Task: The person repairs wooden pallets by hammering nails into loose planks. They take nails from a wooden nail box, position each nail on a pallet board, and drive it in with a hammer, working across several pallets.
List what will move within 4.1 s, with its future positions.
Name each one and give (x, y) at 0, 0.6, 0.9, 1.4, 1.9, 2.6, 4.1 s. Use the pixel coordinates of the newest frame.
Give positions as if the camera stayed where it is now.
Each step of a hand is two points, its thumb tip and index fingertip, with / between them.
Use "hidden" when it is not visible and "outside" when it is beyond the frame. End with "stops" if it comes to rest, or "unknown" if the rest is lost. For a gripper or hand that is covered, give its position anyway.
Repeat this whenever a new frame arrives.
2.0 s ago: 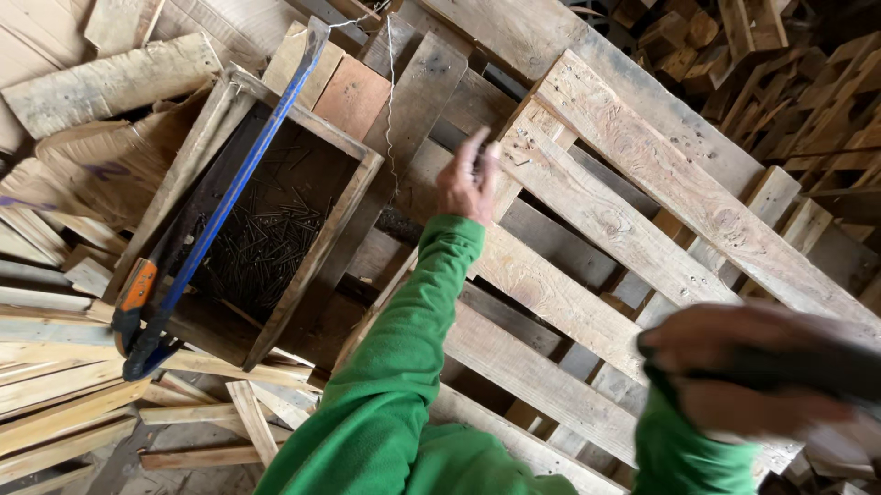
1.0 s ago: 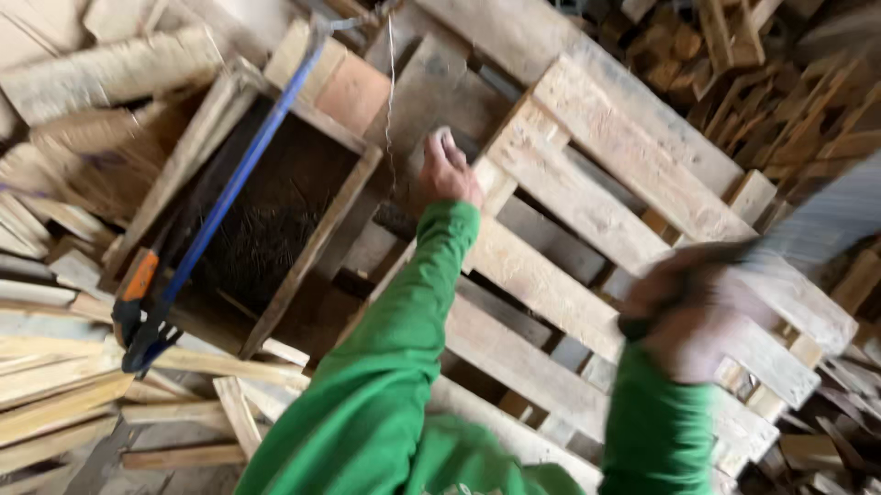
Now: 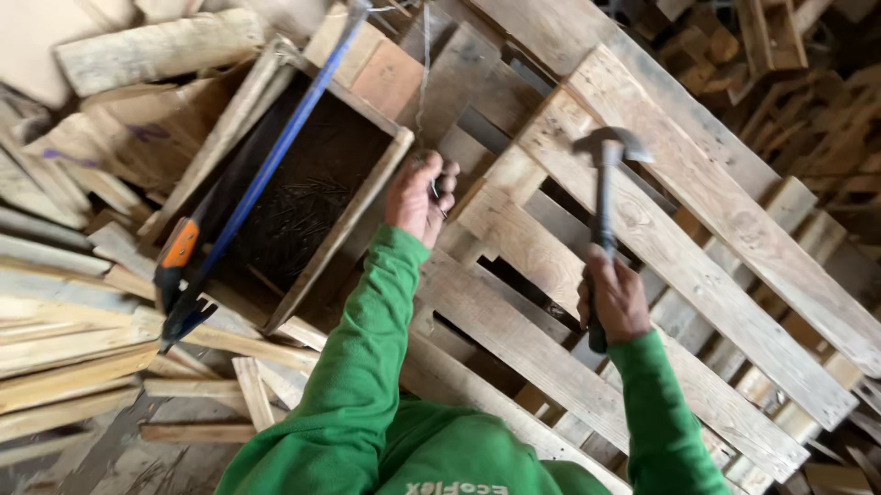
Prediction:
claw hammer with dark grip: (604, 213) (556, 311) (542, 308) (535, 314) (537, 290) (609, 243) (539, 260)
small bunch of nails: (436, 186) (448, 209) (434, 198) (455, 203) (466, 211) (436, 173) (392, 242)
left hand: (434, 161)/(435, 162) (469, 203)/(466, 198) (451, 193)/(455, 190) (472, 198)/(472, 191) (480, 211)/(483, 199) (429, 171)/(438, 158) (381, 214)/(391, 215)
right hand: (593, 257)/(584, 284) (544, 361)/(535, 375) (535, 348)/(531, 353) (530, 352)/(521, 369) (525, 328)/(521, 333) (604, 300)/(598, 322) (547, 296)/(547, 309)

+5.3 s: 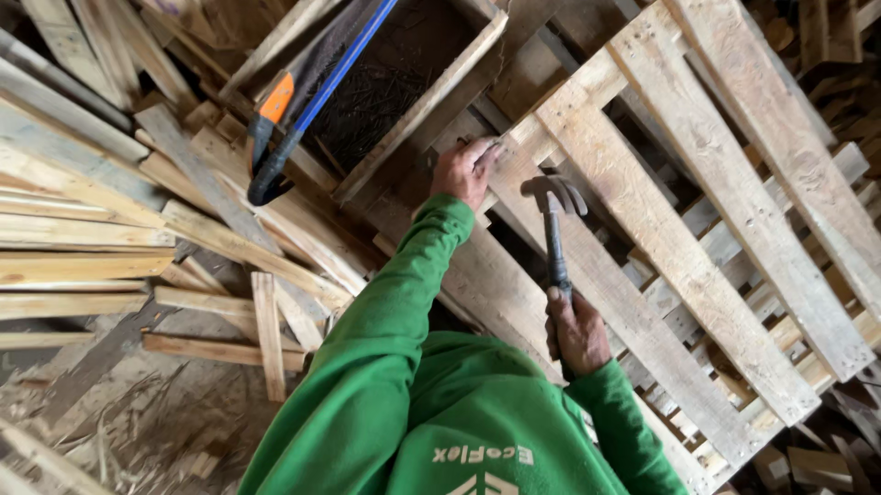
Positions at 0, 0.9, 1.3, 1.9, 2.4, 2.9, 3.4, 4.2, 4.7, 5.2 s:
claw hammer with dark grip: (555, 247) (545, 210) (851, 345) (732, 257) (652, 221) (552, 287) (533, 284) (513, 288) (511, 285) (519, 270)
small bunch of nails: (485, 155) (443, 139) (443, 138) (436, 133) (395, 166) (428, 244) (433, 251) (415, 217) (443, 200) (446, 208)
left hand: (496, 150)/(497, 143) (457, 140)/(443, 119) (450, 139)/(443, 119) (443, 134)/(441, 121) (380, 149)/(392, 151) (413, 241)/(422, 226) (415, 230)/(429, 236) (434, 208)/(435, 211) (458, 193)/(456, 180) (462, 199)/(464, 192)
right hand: (557, 291)/(551, 313) (567, 249)/(556, 257) (729, 273)/(675, 278) (624, 251)/(603, 251) (600, 260)/(588, 264) (551, 325)/(544, 319) (538, 326)/(536, 341) (512, 331)/(510, 350) (510, 331)/(509, 344) (522, 317)/(516, 319)

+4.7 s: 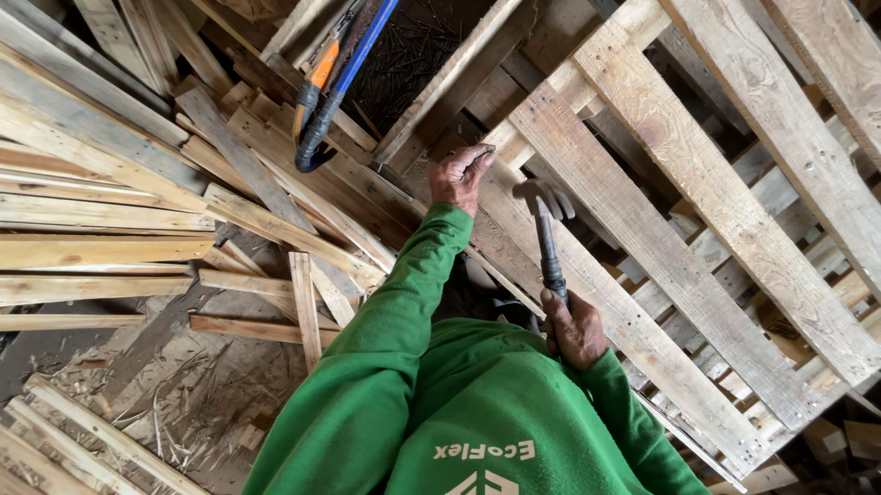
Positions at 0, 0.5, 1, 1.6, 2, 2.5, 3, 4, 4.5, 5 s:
claw hammer with dark grip: (546, 247) (557, 227) (551, 212) (634, 160) (552, 219) (634, 223) (578, 239) (542, 200) (596, 185) (806, 179)
small bunch of nails: (475, 162) (478, 170) hidden hidden hidden hidden (429, 186) (470, 169) hidden hidden
left hand: (490, 155)/(489, 142) (495, 161)/(497, 153) (439, 132)/(422, 122) (435, 133)/(415, 125) (430, 135)/(411, 126) (410, 135)/(407, 118) (439, 163)/(432, 158) (477, 158)/(472, 149) (462, 194)/(453, 194) (462, 187)/(471, 187)
right hand: (547, 293)/(545, 309) (561, 272)/(554, 279) (571, 259)/(574, 272) (650, 229)/(642, 242) (580, 245)/(580, 264) (607, 245)/(602, 258) (585, 278)/(581, 287) (566, 240)/(574, 255) (600, 228)/(597, 236) (688, 189)/(655, 206)

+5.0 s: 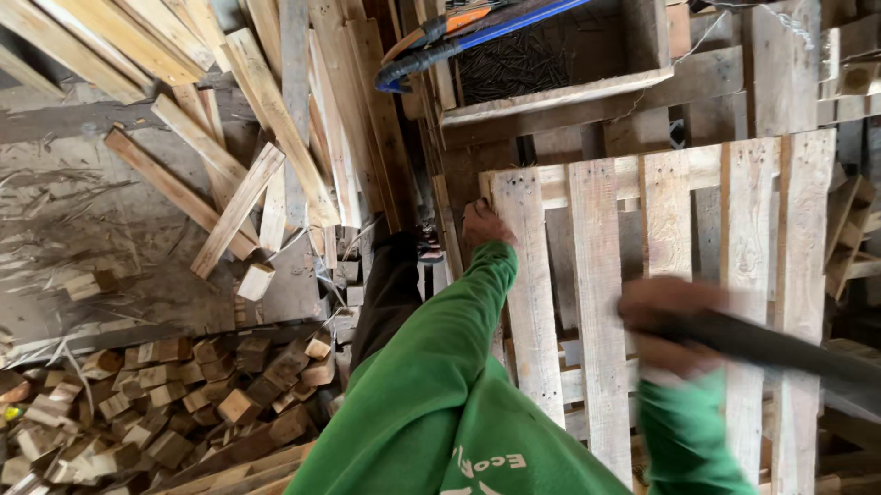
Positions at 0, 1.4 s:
claw hammer with dark grip: (771, 351) (676, 228)
right hand: (683, 305)/(641, 306) (649, 292)/(629, 288)

